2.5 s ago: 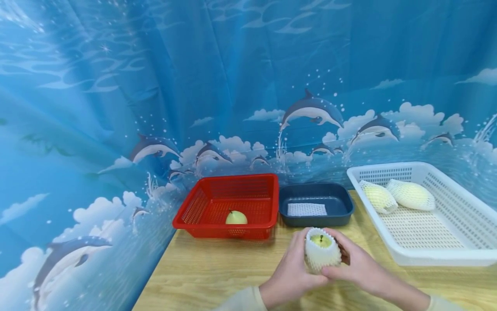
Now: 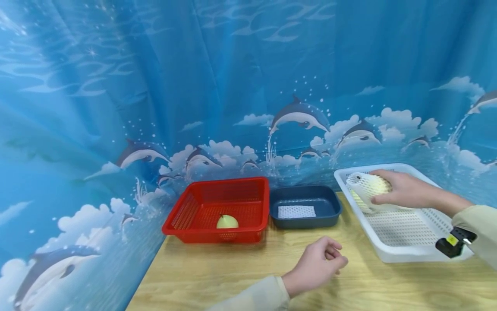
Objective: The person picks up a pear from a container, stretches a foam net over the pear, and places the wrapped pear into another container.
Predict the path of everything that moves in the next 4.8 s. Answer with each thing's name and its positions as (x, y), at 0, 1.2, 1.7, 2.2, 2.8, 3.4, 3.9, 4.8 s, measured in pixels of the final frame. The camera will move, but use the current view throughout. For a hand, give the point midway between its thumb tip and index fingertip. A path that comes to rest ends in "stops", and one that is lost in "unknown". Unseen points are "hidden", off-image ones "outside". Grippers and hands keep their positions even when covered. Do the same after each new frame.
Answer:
pear wrapped in white foam net: (372, 189) hidden (398, 208) (399, 210) stops
left hand: (346, 255) (386, 243) (386, 243) (385, 244) (385, 244) (385, 243) (372, 243) (302, 246)

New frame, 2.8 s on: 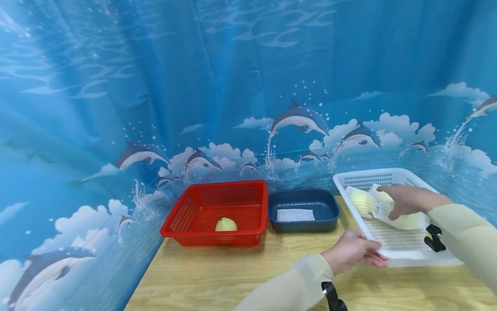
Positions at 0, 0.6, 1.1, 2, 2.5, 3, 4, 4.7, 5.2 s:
left hand: (384, 247) (384, 246) (371, 246) (301, 249) (243, 236) (194, 221) (170, 231) stops
right hand: (383, 206) (356, 217) (348, 228) (330, 242) (327, 250) (326, 254) (312, 253) (256, 217) (230, 207)

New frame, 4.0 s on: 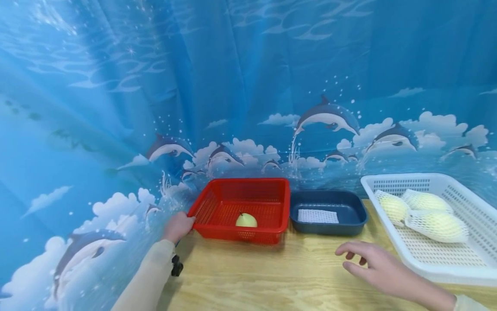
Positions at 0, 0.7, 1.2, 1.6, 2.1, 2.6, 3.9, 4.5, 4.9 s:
yellow pear: (246, 223) (246, 223) (246, 223) (246, 223) (246, 223) (257, 222) (270, 205) (298, 226) (316, 252)
right hand: (337, 258) (279, 216) (252, 204) (244, 210) (245, 224) (251, 226) (263, 206) (292, 227) (309, 251)

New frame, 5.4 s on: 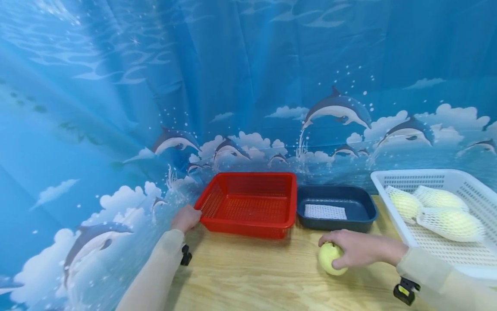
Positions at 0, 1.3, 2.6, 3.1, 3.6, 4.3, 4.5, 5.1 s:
white foam net sleeve: (325, 212) (325, 212) (325, 212) (325, 212) (328, 209) (325, 195) (329, 199) (338, 260)
left hand: (196, 218) (282, 230) (307, 253) (309, 257) (307, 257) (305, 254) (302, 250) (320, 231)
right hand: (325, 256) (334, 251) (321, 197) (322, 207) (333, 210) (333, 192) (333, 195) (322, 232)

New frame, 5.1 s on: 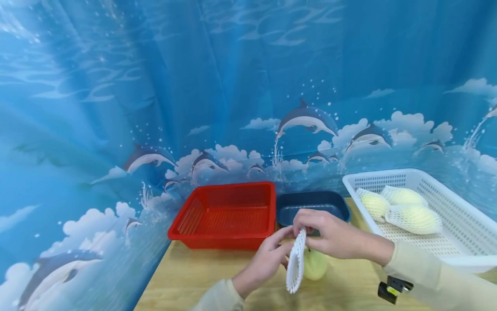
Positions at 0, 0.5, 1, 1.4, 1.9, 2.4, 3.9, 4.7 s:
white foam net sleeve: (296, 260) (312, 256) (311, 253) (310, 250) (309, 247) (310, 253) (312, 259) (311, 257)
left hand: (297, 236) (299, 242) (299, 244) (297, 243) (295, 246) (294, 253) (292, 253) (309, 261)
right hand: (298, 237) (292, 228) (302, 232) (309, 228) (311, 231) (315, 242) (323, 253) (316, 259)

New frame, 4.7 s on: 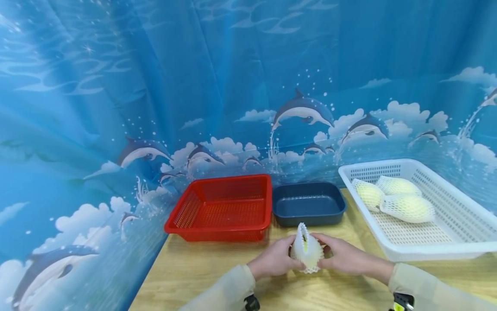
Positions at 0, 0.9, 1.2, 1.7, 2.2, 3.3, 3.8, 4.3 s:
yellow pear: (308, 252) (302, 240) (303, 235) (300, 231) (304, 234) (307, 239) stops
white foam net sleeve: (307, 249) (301, 237) (301, 231) (299, 228) (301, 230) (306, 234) (304, 231) (307, 235)
left hand: (305, 253) (303, 243) (302, 236) (299, 230) (304, 232) (308, 241) (306, 239) (310, 244)
right hand: (311, 251) (317, 257) (311, 250) (319, 241) (308, 233) (308, 245) (310, 233) (312, 252)

